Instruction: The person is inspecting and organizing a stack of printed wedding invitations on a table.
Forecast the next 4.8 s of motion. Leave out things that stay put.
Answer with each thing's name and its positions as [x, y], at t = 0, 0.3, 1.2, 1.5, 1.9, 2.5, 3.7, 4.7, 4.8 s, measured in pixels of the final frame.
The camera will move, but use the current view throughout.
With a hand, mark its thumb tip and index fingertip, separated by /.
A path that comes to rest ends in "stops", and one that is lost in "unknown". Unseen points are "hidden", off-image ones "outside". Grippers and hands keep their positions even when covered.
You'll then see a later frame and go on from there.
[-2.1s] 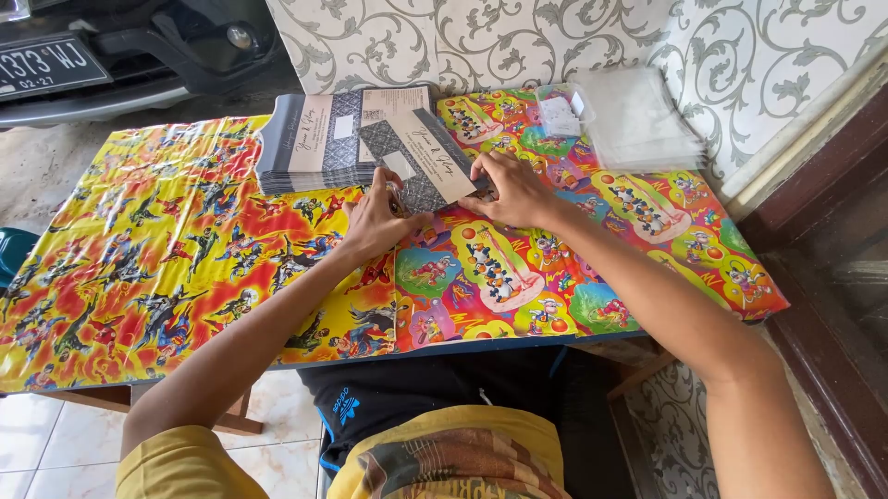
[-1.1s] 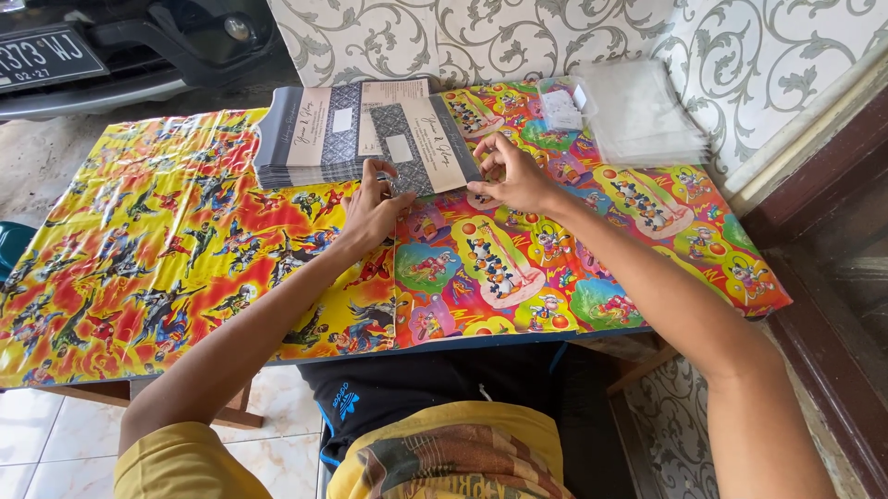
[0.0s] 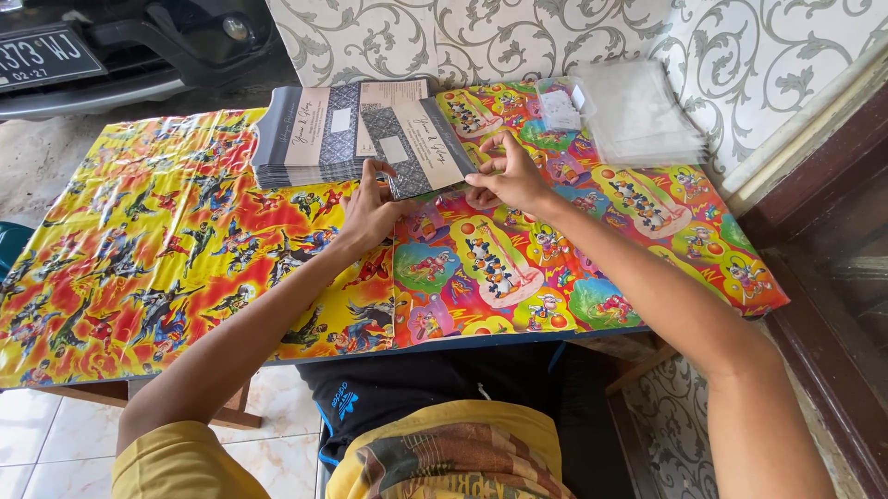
left hand: [412, 208]/[393, 177] [403, 205]/[395, 181] [415, 190]/[411, 202] [415, 205]/[409, 200] [416, 205]/[405, 182] [413, 205]/[408, 186] [417, 207]/[416, 185] [430, 204]/[424, 194] [430, 203]/[425, 194]
right hand: [470, 177]/[480, 150] [469, 182]/[480, 157] [559, 104]/[555, 111] [565, 111]/[571, 94] [560, 118]/[569, 93] [560, 97]/[560, 86] [453, 195]/[451, 196] [461, 204]/[460, 207] [462, 203]/[461, 207]

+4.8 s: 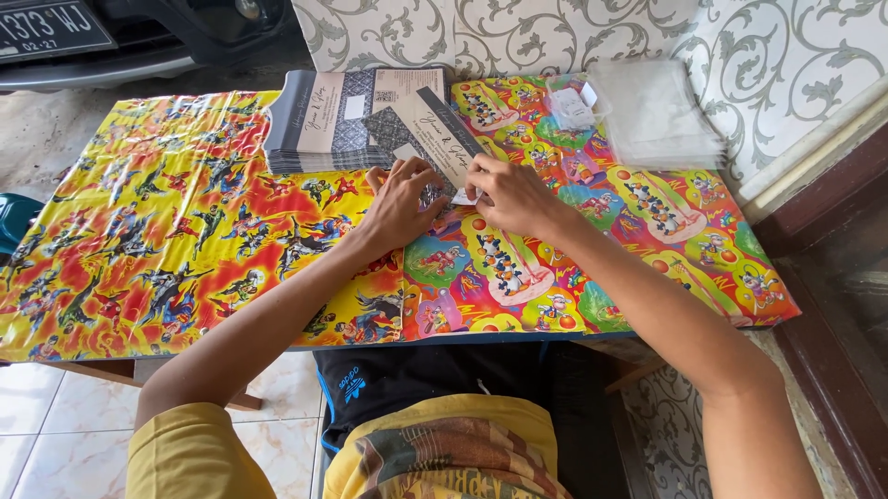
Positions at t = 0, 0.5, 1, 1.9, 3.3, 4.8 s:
folded wedding invitation in clear sleeve: [426, 143] [426, 147] [427, 147] [424, 143] [424, 148] [453, 150]
small white name label: [463, 198] [466, 200] [462, 195] [454, 186] [435, 169] [451, 174]
left hand: [445, 198]/[441, 189] [443, 190]/[437, 188] [434, 177]/[431, 178] [447, 219]/[442, 183] [445, 209]/[443, 200] [448, 207]/[441, 207]

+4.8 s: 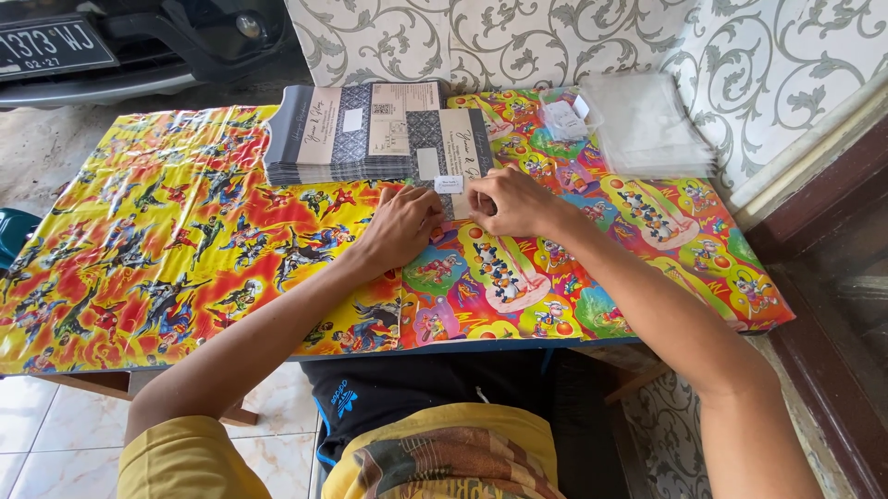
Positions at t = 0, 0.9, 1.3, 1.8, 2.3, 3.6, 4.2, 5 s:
small white name label: [448, 184] [447, 182] [448, 182] [449, 181] [448, 182] [441, 173] stops
left hand: [445, 216]/[438, 216] [435, 212]/[429, 210] [424, 210]/[418, 194] [425, 211]/[437, 214] [411, 207]/[414, 209] [411, 182]/[410, 204] [420, 186]/[417, 211] [441, 213]/[439, 188]
right hand: [468, 213]/[483, 216] [472, 210]/[470, 197] [468, 207]/[467, 186] [471, 211]/[462, 217] [497, 202]/[497, 218] [450, 199]/[444, 196] [471, 196]/[454, 191] [477, 178]/[467, 175]

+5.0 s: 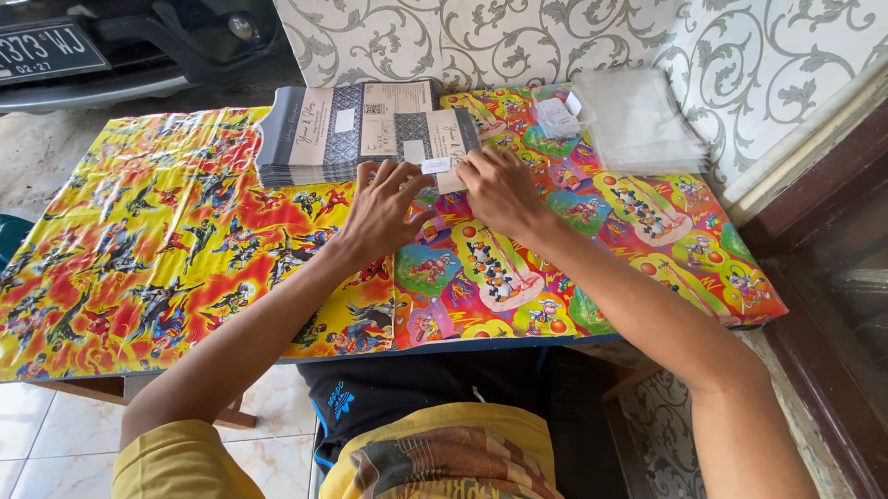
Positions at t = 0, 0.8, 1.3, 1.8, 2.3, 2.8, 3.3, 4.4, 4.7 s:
folded wedding invitation in clear sleeve: [438, 151] [438, 154] [438, 152] [439, 151] [434, 120] [391, 126] [402, 121] stops
small white name label: [436, 165] [436, 169] [437, 165] [437, 162] [415, 142] [392, 157] [401, 165] stops
left hand: [434, 212]/[432, 186] [415, 198]/[426, 194] [414, 198]/[423, 192] [411, 194]/[417, 190] [387, 156]/[402, 185] [415, 174]/[408, 180] [436, 199]/[425, 199] [439, 196]/[424, 228] [443, 194]/[425, 226]
right hand: [471, 176]/[461, 173] [476, 178]/[469, 178] [475, 171]/[474, 173] [487, 161]/[479, 159] [493, 145]/[493, 162] [486, 140]/[482, 141] [453, 173]/[457, 193] [479, 132]/[459, 169] [455, 170]/[459, 186]

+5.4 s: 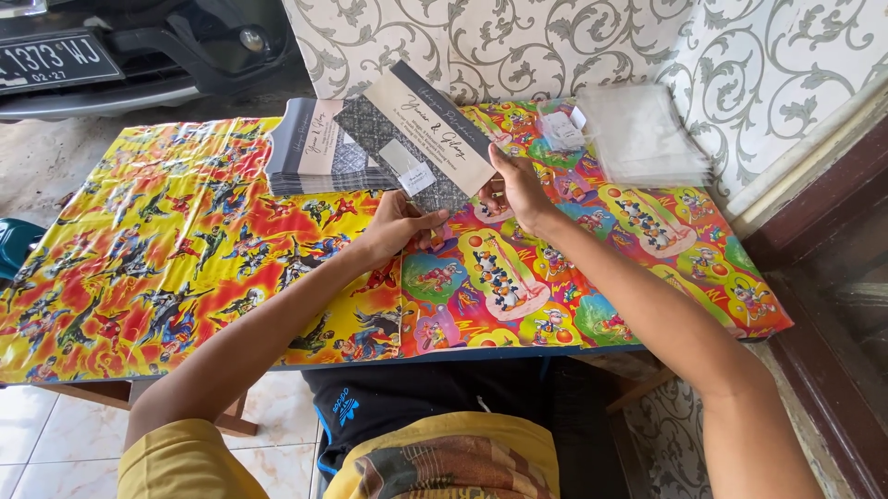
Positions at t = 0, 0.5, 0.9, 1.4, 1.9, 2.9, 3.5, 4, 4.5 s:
folded wedding invitation in clear sleeve: [418, 140] [422, 145] [419, 140] [405, 158] [444, 136] [500, 137] stops
small white name label: [416, 179] [418, 179] [416, 177] [407, 176] [441, 145] [480, 149] stops
left hand: [453, 212]/[442, 235] [448, 214]/[433, 229] [448, 213]/[429, 230] [442, 200]/[426, 229] [423, 192]/[420, 203] [430, 216]/[422, 214] [428, 216]/[422, 214] [428, 215]/[422, 214] [388, 177]/[393, 159]
right hand: [492, 144]/[486, 178] [503, 141]/[482, 173] [501, 139]/[480, 174] [471, 186]/[454, 179] [485, 158]/[480, 167] [508, 188]/[500, 176] [506, 178]/[498, 172] [485, 198]/[483, 198] [485, 198]/[483, 200]

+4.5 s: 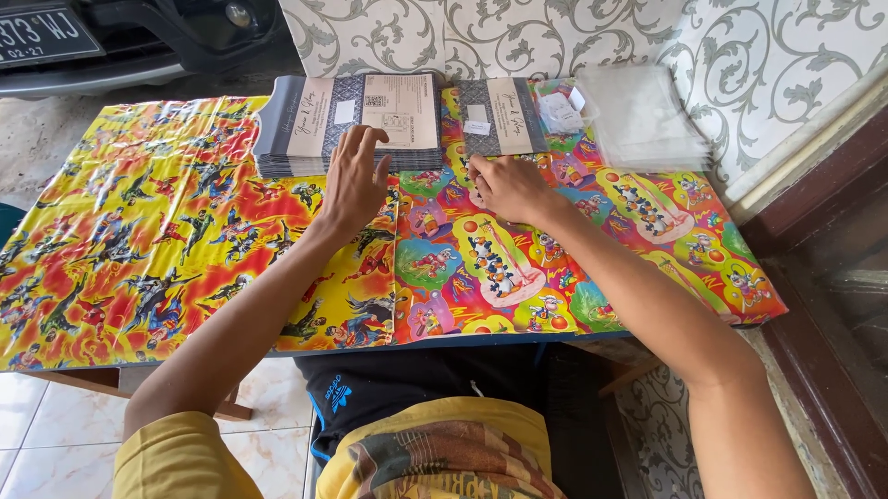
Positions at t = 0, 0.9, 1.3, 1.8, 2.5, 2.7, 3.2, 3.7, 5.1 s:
grey and cream wedding invitation with map: [348, 115] [348, 115] [351, 119] [351, 121] [346, 123] [346, 124] [338, 132] [397, 155] [435, 173]
left hand: [382, 160]/[387, 141] [360, 168]/[379, 153] [377, 168]/[379, 144] [371, 168]/[370, 138] [368, 166]/[371, 142] [362, 162]/[371, 142] [363, 136]/[376, 133] [393, 162]/[402, 165] [384, 135]/[394, 148]
right hand: [482, 183]/[480, 185] [481, 182]/[480, 184] [482, 181]/[480, 184] [483, 181]/[481, 185] [481, 183]/[479, 185] [482, 182]/[480, 184] [463, 172]/[466, 122] [481, 191]/[437, 133] [488, 144]/[509, 119]

